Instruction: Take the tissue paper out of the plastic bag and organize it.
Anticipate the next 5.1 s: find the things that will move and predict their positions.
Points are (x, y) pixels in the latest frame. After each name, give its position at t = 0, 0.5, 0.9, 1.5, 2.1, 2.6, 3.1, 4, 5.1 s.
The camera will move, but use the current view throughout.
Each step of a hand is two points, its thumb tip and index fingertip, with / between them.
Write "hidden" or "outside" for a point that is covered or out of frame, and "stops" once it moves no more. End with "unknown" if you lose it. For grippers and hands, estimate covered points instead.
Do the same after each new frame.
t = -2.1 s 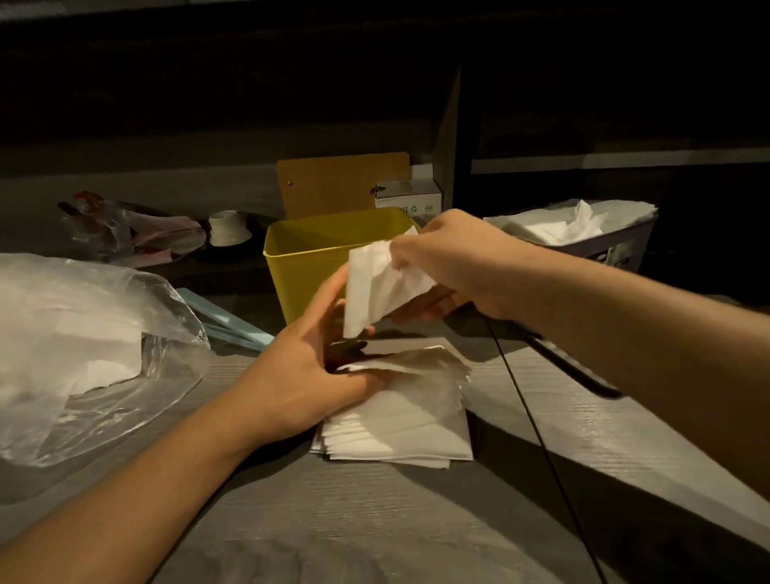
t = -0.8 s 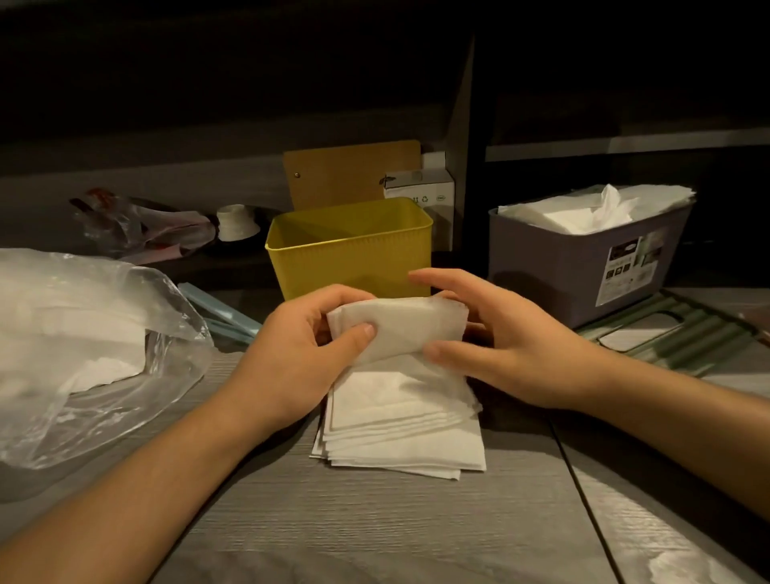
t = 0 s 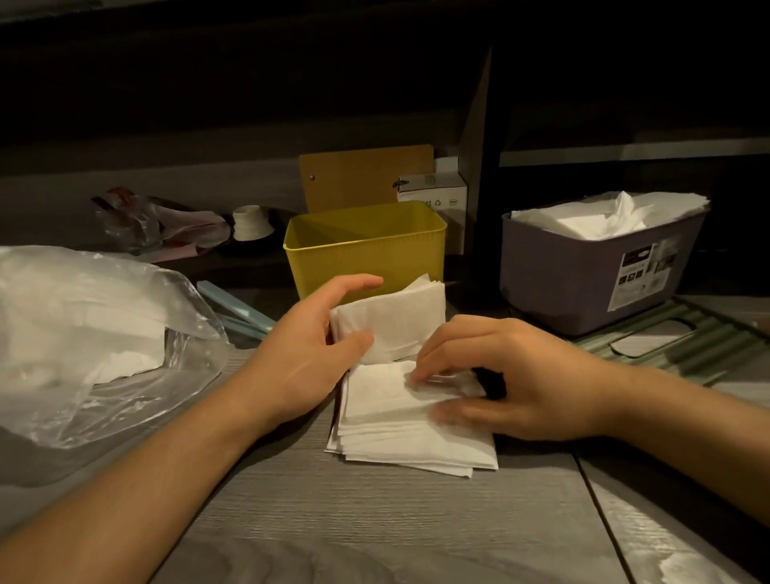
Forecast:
stack of folded white tissues: (391, 328) (402, 334) (391, 329) (403, 337) (402, 333) (406, 339) (406, 339) (408, 339) (413, 345)
left hand: (372, 332)/(386, 278) (389, 334)/(392, 277) (368, 326)/(381, 273) (367, 302)/(394, 286) (364, 309)/(392, 291) (371, 317)/(402, 297) (367, 314)/(397, 291) (375, 333)/(398, 270) (392, 318)/(394, 341)
right hand: (431, 401)/(409, 374) (426, 319)/(411, 285) (438, 411)/(412, 381) (456, 313)/(435, 337) (462, 335)/(440, 307) (440, 331)/(412, 294) (442, 332)/(418, 293) (447, 320)/(422, 293) (448, 320)/(443, 322)

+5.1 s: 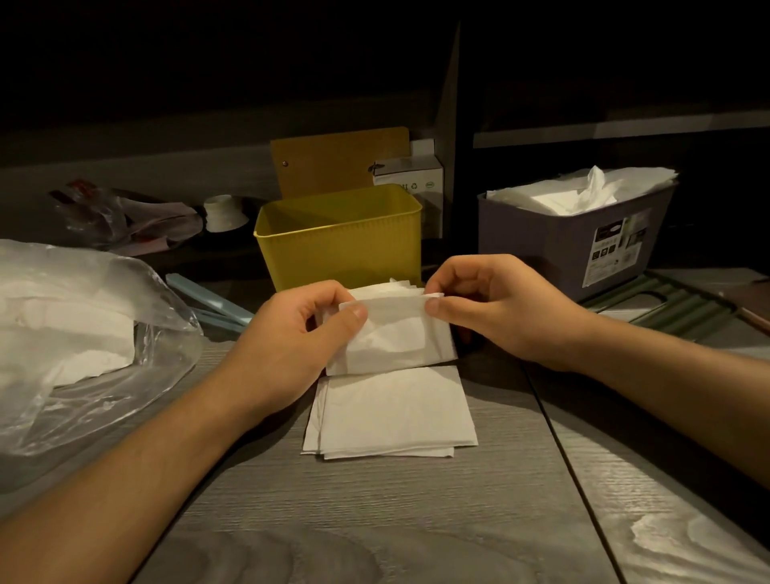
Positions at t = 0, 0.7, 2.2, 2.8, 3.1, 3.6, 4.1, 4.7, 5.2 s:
stack of folded white tissues: (391, 329) (395, 333) (383, 316) (372, 313) (369, 313) (377, 320) (364, 313) (369, 313) (375, 317)
left hand: (368, 302)/(371, 326) (384, 335)/(379, 333) (366, 320)/(372, 288) (359, 320)/(363, 296) (354, 313)/(364, 296) (346, 266)/(377, 279) (347, 307)/(353, 269) (347, 309)/(357, 275) (329, 248)/(372, 276)
right hand: (425, 302)/(421, 305) (432, 305)/(421, 315) (429, 299)/(403, 279) (410, 399)/(401, 379) (423, 351)/(412, 339) (401, 294)/(385, 261) (403, 378)/(387, 329) (398, 404)/(385, 375) (405, 307)/(389, 291)

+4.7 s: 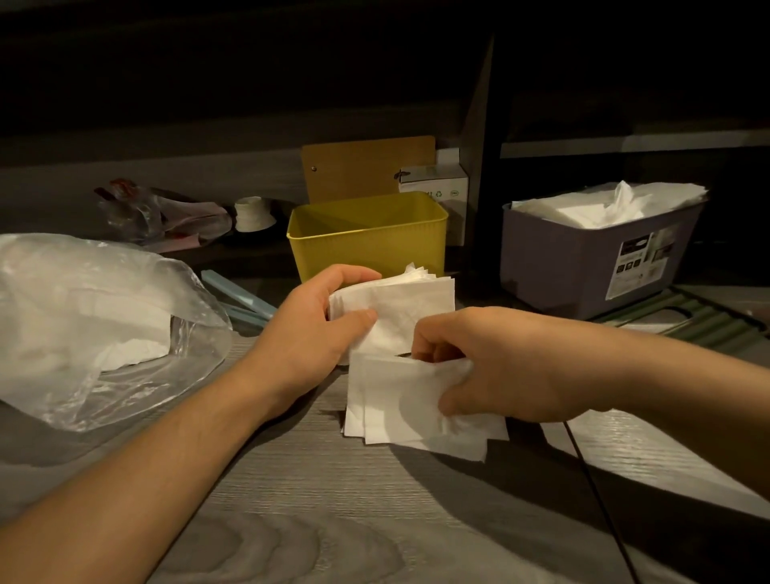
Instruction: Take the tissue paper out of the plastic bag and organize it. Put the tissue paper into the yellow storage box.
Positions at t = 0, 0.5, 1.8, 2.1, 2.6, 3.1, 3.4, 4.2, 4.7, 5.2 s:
stack of folded white tissues: (395, 315) (402, 319) (419, 316) (416, 317) (412, 328) (408, 318) (403, 328) (336, 180) (330, 223) (331, 228)
left hand: (373, 310)/(383, 278) (361, 252)/(399, 280) (390, 329)/(372, 222) (407, 328)/(375, 219) (390, 326)/(394, 258) (389, 317)/(385, 300) (408, 329)/(408, 321) (331, 246)/(397, 278) (358, 258)/(397, 281) (365, 267)/(405, 291)
right hand: (421, 404)/(410, 375) (431, 311)/(417, 295) (463, 320)/(456, 226) (445, 321)/(437, 215) (435, 326)/(422, 292) (440, 312)/(426, 284) (434, 314)/(423, 301) (342, 177)/(347, 144) (354, 226)/(332, 219) (348, 235)/(352, 239)

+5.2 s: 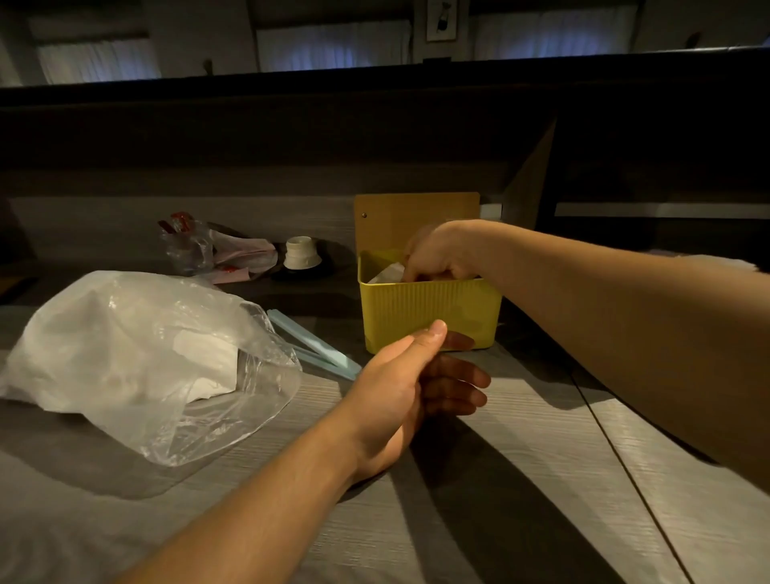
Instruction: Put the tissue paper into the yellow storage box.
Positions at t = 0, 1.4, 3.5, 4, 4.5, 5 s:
clear plastic bag of tissues: (154, 360) (154, 360) (172, 336) (172, 330) (164, 332) (161, 332)
left hand: (441, 323)/(473, 345) (344, 293)/(353, 286) (194, 436)/(231, 428) (200, 438)/(217, 457) (194, 430)/(222, 439) (191, 420)/(218, 429)
right hand: (404, 282)/(406, 285) (395, 267)/(402, 279) (219, 352)/(225, 332) (200, 374)/(208, 348) (195, 350)/(203, 328) (189, 359)/(184, 328)

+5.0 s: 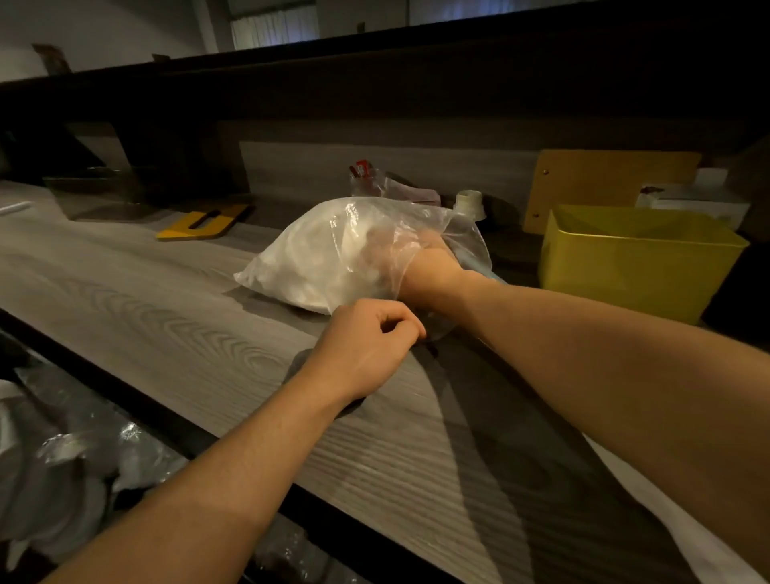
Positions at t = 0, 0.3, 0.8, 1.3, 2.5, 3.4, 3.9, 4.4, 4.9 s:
clear plastic bag of tissues: (355, 258) (362, 281) (375, 268) (387, 296) stops
loose bunch of white tissues: hidden hidden (465, 376) (617, 397) (678, 372) (688, 361) (689, 346) (686, 340) (679, 323)
left hand: (411, 321)/(432, 333) (401, 321)/(417, 336) (415, 291)/(414, 311) (627, 428)/(620, 356) (683, 369)/(699, 333) (666, 334)/(697, 338) (656, 325)/(683, 300) (668, 320)/(682, 267) (621, 306)/(651, 290)
right hand: (393, 278)/(386, 254) (420, 309)/(409, 281) (484, 365)/(473, 363) (664, 381)/(616, 302) (697, 374)/(667, 338) (722, 345)/(690, 324) (721, 336)/(707, 284) (735, 333)/(708, 271) (748, 368)/(727, 333)

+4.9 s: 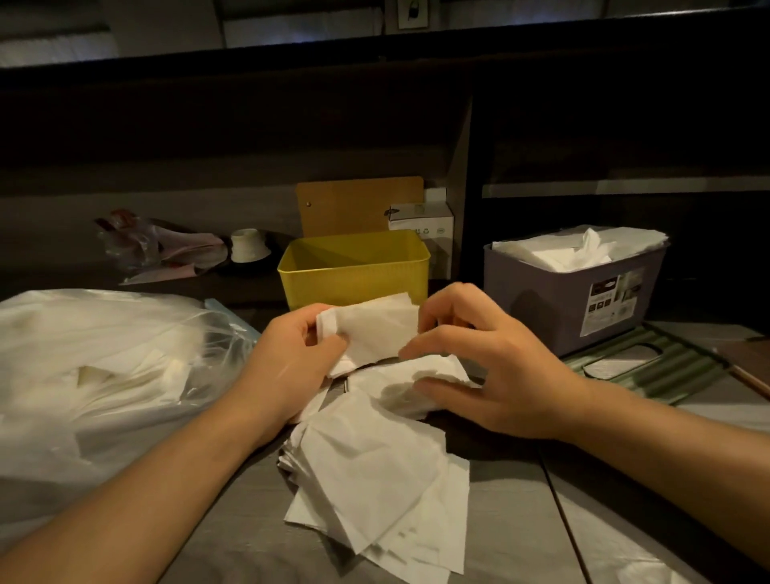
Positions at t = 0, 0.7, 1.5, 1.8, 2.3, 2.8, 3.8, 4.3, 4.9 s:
loose bunch of white tissues: (375, 343) (395, 345) (389, 347) (390, 347) (393, 350) (389, 353) (405, 362) (394, 362) (403, 368)
left hand: (344, 334)/(359, 314) (372, 323)/(390, 317) (381, 346)/(383, 309) (391, 356)/(379, 287) (383, 335)/(389, 295) (367, 342)/(383, 311) (400, 340)/(408, 338) (364, 331)/(375, 350) (388, 351)/(402, 343)
right hand: (412, 378)/(399, 348) (431, 324)/(411, 318) (434, 320)/(413, 312) (436, 315)/(416, 286) (432, 322)/(415, 307) (442, 365)/(427, 360) (434, 355)/(429, 348) (434, 379)/(432, 375) (424, 382)/(419, 372)

